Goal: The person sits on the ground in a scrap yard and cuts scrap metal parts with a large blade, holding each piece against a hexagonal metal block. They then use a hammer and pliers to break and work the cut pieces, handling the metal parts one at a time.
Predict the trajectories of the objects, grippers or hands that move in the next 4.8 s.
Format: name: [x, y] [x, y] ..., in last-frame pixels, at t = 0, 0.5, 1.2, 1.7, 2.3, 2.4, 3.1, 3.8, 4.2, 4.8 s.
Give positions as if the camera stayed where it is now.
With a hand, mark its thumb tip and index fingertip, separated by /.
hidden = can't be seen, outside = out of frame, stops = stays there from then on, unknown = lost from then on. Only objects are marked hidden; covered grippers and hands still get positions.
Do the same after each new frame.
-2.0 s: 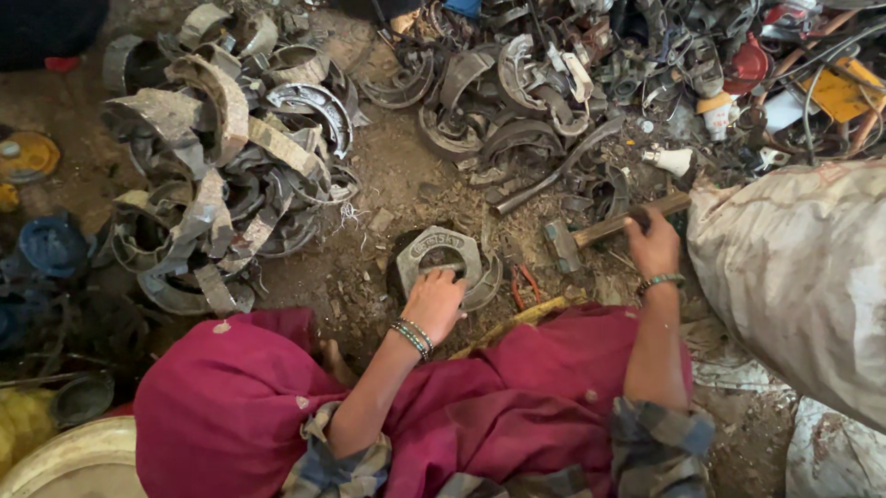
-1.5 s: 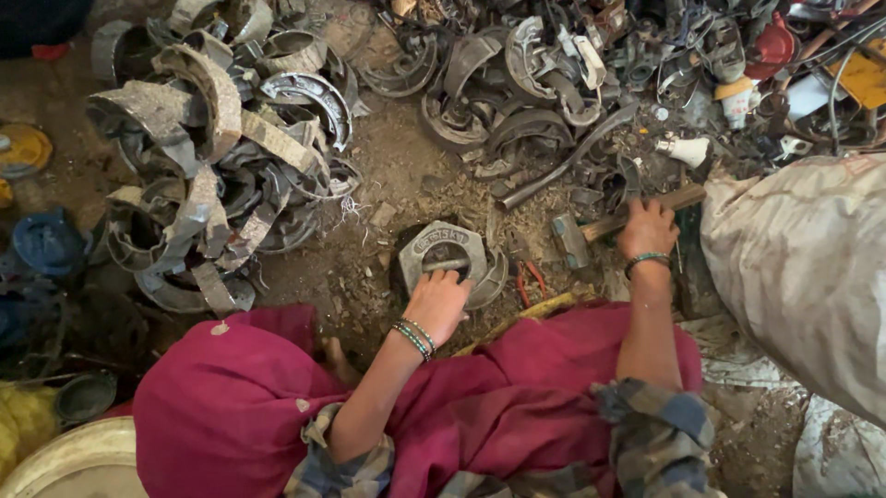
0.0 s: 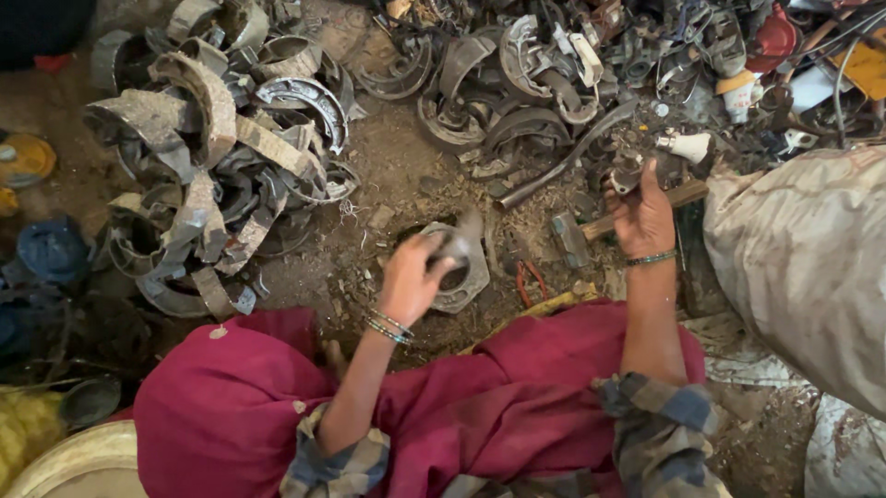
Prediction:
wooden-handled hammer: [604, 225] [604, 225] [604, 225] [608, 221] [624, 229] [628, 245] [511, 273] [527, 274] [695, 278] [720, 278]
small grey metal fitting: [626, 177] [557, 202] [467, 251] [467, 252] [479, 245] stops
dark curved brake shoe piece: [461, 241] [384, 229] stops
left hand: [449, 263]/[442, 236] [433, 243]/[420, 213] [475, 268]/[458, 232] [476, 273]/[461, 233] [486, 266]/[468, 227] [488, 266]/[469, 227] [490, 267]/[473, 231] stops
right hand: [654, 162]/[630, 160] [575, 191]/[558, 195] [608, 227]/[624, 205] [638, 217]/[640, 201] [636, 236]/[646, 216] [628, 254]/[659, 243] [521, 312]/[541, 294] [518, 309]/[544, 291] [609, 314]/[615, 312] [618, 320]/[640, 307]

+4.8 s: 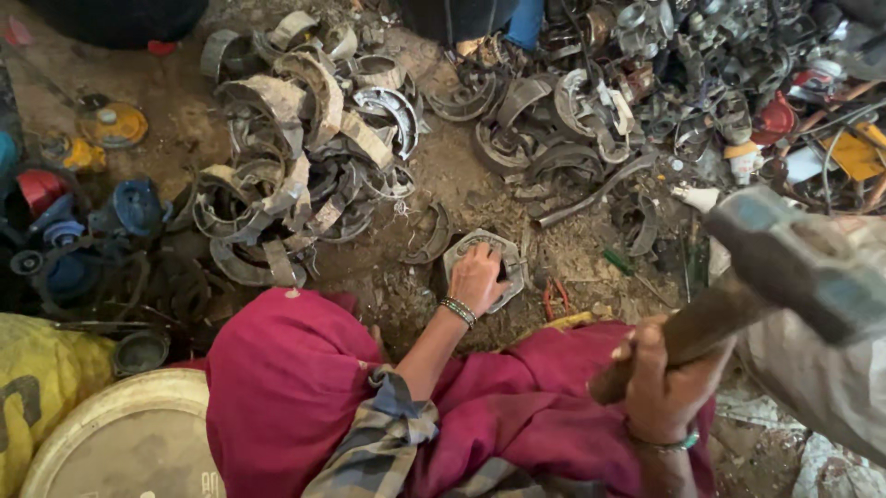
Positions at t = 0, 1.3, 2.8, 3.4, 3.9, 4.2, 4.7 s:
wooden-handled hammer: [741, 297] [577, 298] [601, 301] stops
orange-handled pliers: [552, 290] [552, 290] [551, 292] [551, 286] [551, 281] [553, 281] [527, 297]
small grey metal fitting: [504, 266] [486, 255] [502, 259] [504, 249] [499, 227] [504, 226] [502, 234]
left hand: [509, 286]/[498, 255] [493, 275]/[477, 251] [506, 269]/[500, 253] [504, 251]/[501, 240] [492, 227]/[489, 217] [497, 232]/[495, 220] [498, 234]/[498, 222]
right hand: [643, 334]/[662, 325] [562, 335]/[567, 333] [555, 281]/[561, 280] [545, 280]/[559, 276] [557, 293]/[559, 279] [556, 297]/[563, 294] [529, 313]/[539, 284]

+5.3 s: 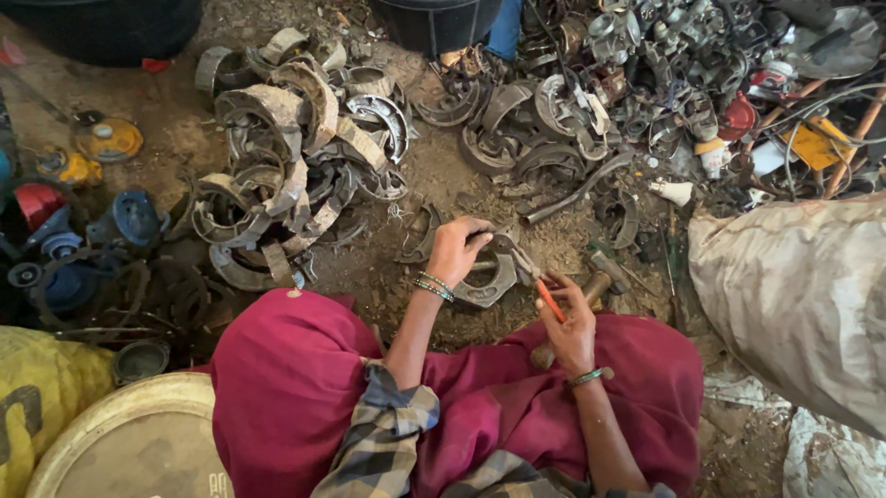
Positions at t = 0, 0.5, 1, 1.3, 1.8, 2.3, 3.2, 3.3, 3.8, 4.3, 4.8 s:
orange-handled pliers: [540, 284] [532, 289] [516, 288] [493, 282] [482, 290] [482, 290] [471, 287] stops
small grey metal fitting: [493, 238] [492, 242] [492, 240] [495, 251] [498, 263] stops
left hand: [490, 237]/[489, 226] [489, 241]/[488, 228] [485, 242]/[481, 219] [500, 290]/[500, 289] [479, 293]/[488, 284] [501, 327]/[492, 284] [492, 319]/[460, 299] [486, 319]/[461, 301] [487, 321]/[470, 302] [486, 321]/[480, 309] [490, 311]/[482, 313]
right hand: [539, 302]/[545, 294] [530, 307]/[551, 284] [502, 302]/[523, 302] [492, 289]/[504, 290] [478, 281]/[485, 289] [490, 282]/[481, 284] [496, 300]/[518, 276] [536, 297]/[561, 275] [550, 295]/[571, 287] [556, 286]/[563, 284] [570, 273]/[561, 283]

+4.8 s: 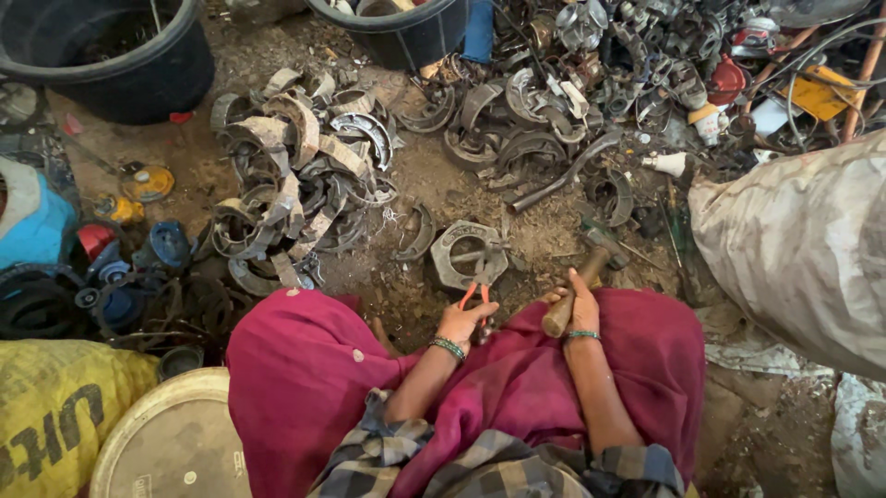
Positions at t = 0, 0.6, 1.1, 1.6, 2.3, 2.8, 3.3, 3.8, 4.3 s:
wooden-handled hammer: [590, 271] [537, 256] [572, 247] [532, 256] [530, 252] [516, 265] [672, 214] [607, 199] [536, 237]
left hand: [497, 303]/[490, 306] [504, 300]/[496, 298] [512, 300]/[508, 307] [509, 292]/[498, 295] [513, 288]/[506, 290] [508, 289]/[503, 300] [511, 294]/[506, 301] [512, 289]/[505, 299] [511, 290]/[502, 283]
right hand: [570, 257]/[564, 268] [525, 319]/[553, 289] [547, 317]/[583, 283] [530, 315]/[554, 282] [532, 310]/[555, 284] [527, 312]/[546, 297] [593, 291]/[628, 279] [576, 286]/[604, 268] [535, 300]/[558, 277]

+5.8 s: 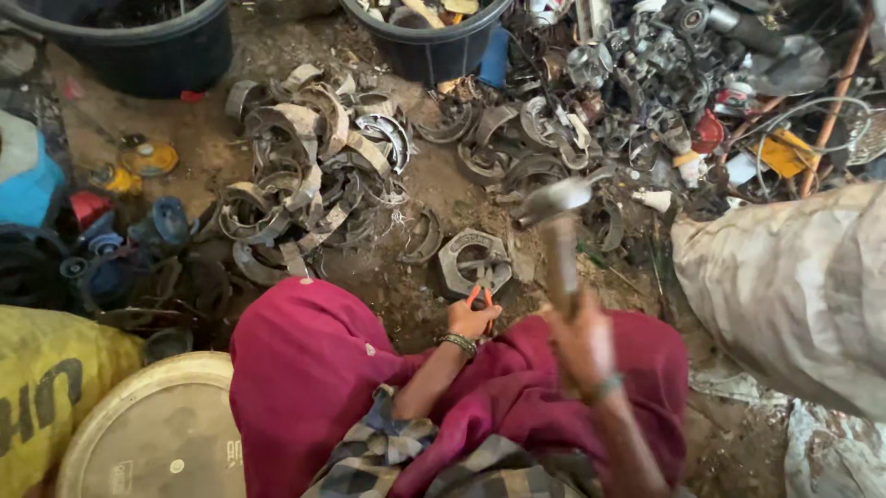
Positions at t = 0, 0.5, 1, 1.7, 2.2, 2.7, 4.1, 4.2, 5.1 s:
wooden-handled hammer: [558, 238] [523, 278] [773, 226] [789, 223] [586, 236] [565, 280] [537, 301] stops
orange-handled pliers: [482, 285] [481, 292] [483, 291] [485, 292] [484, 289] [478, 307] [469, 252] [483, 259] [520, 285]
small grey metal fitting: [494, 264] [491, 271] [498, 265] [498, 268] hidden hidden [525, 221] [540, 235] [553, 257]
left hand: [503, 303]/[492, 311] [502, 303]/[491, 279] [507, 311]/[499, 320] [507, 310]/[498, 317] [504, 306]/[494, 313] [485, 312]/[470, 317] [476, 265]/[464, 256] [491, 276]/[481, 271] [523, 307]/[508, 286]
right hand: [550, 311]/[568, 296] [519, 317]/[541, 303] [632, 296]/[639, 290] [645, 287]/[645, 289] [566, 303]/[585, 301] [551, 305]/[549, 307] [535, 221]/[537, 221] [553, 239]/[553, 240] [556, 263]/[565, 266]

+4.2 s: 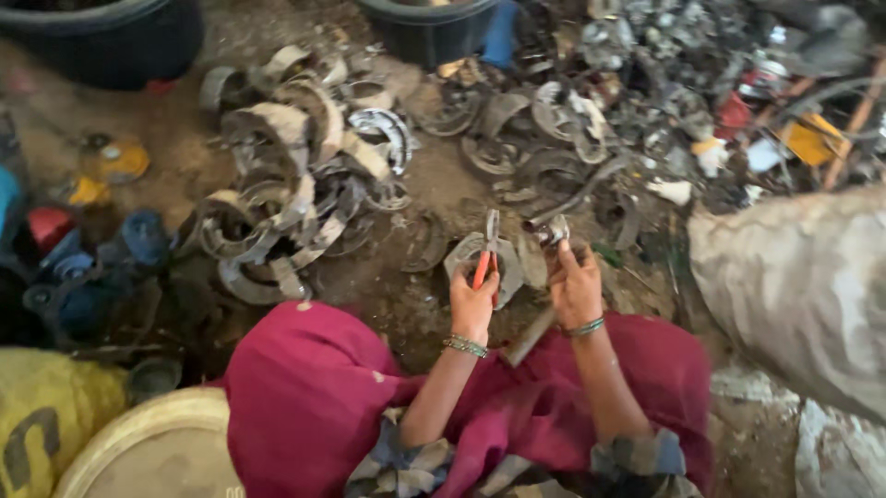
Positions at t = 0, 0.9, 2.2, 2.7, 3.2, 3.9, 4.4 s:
wooden-handled hammer: [551, 315] [551, 315] [583, 298] [553, 278] [679, 277] [665, 272] [760, 247]
orange-handled pliers: [489, 255] [529, 282] [486, 272] [494, 278] stops
small grey metal fitting: [552, 232] [567, 256] [496, 255] [502, 257] stops
left hand: [497, 273]/[487, 267] [533, 307]/[517, 283] [496, 270]/[480, 294] [501, 279]/[488, 286] stops
right hand: [566, 236]/[567, 237] [570, 263]/[579, 266] [556, 296]/[551, 300] [541, 334]/[566, 307] [605, 332]/[632, 326] [592, 311]/[598, 315] [637, 316]/[645, 312]

